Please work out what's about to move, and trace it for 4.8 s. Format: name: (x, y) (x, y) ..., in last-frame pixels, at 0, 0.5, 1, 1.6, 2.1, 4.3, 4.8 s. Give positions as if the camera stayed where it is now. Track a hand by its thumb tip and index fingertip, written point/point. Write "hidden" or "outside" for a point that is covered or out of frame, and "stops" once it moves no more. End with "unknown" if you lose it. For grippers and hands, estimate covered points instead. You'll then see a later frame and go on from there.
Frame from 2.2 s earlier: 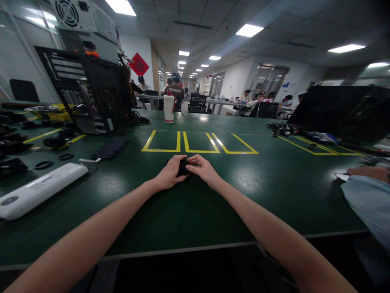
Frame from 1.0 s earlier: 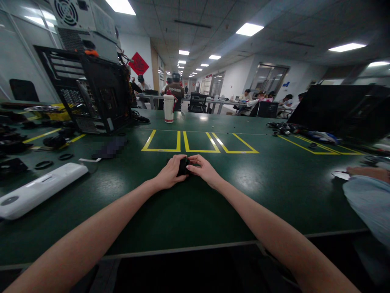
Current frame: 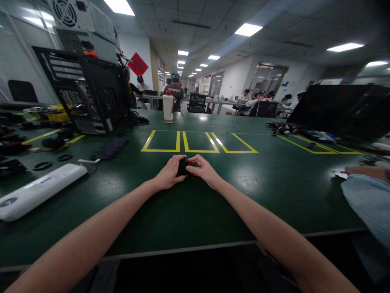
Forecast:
black plastic ring: (186, 165) (186, 165) (187, 166) (190, 166) (200, 167) hidden hidden
left hand: (186, 176)/(188, 157) (186, 176)/(187, 158) (186, 176)/(188, 158) (186, 174)/(186, 156) (186, 168)/(182, 154) unknown
right hand: (188, 169)/(189, 163) (187, 173)/(188, 162) (188, 174)/(189, 161) (189, 170)/(190, 159) (194, 172)/(195, 163) (225, 197)/(218, 190) (188, 158)/(186, 154)

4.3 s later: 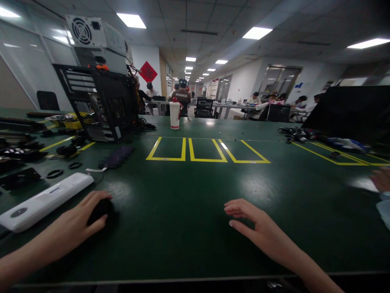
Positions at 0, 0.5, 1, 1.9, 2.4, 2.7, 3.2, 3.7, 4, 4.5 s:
black round plastic housing: hidden (189, 171) (188, 174) (186, 184) stops
black plastic ring: hidden (193, 171) (192, 173) (190, 183) stops
right hand: (233, 222)/(225, 213) (192, 171)/(190, 167) (194, 175)/(192, 169) (191, 188)/(190, 177) (192, 185)/(190, 177) (190, 187)/(191, 178) (191, 187)/(191, 178) (190, 190)/(191, 178) (190, 186)/(190, 178) (190, 184)/(190, 178)

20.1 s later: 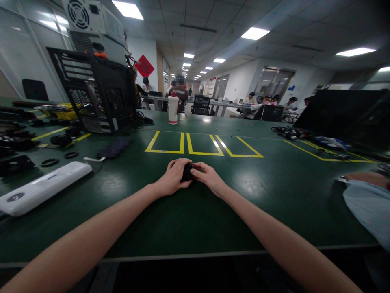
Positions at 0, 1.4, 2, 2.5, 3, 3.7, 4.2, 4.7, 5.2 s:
black plastic ring: (191, 172) (191, 172) (191, 171) (191, 171) (191, 172) (191, 172) (190, 171) (194, 174) (202, 174)
left hand: (190, 181)/(193, 163) (190, 181)/(193, 163) (190, 181)/(193, 163) (190, 181)/(193, 163) (190, 181)/(193, 163) (189, 181)/(193, 163) (190, 181)/(193, 163) (188, 178)/(189, 161) (188, 176)/(184, 160)
right hand: (193, 172)/(191, 166) (193, 173)/(193, 167) (193, 173)/(192, 165) (193, 172)/(193, 166) (193, 173)/(193, 166) (193, 176)/(192, 166) (193, 176)/(193, 167) (194, 175)/(193, 166) (198, 182)/(196, 168)

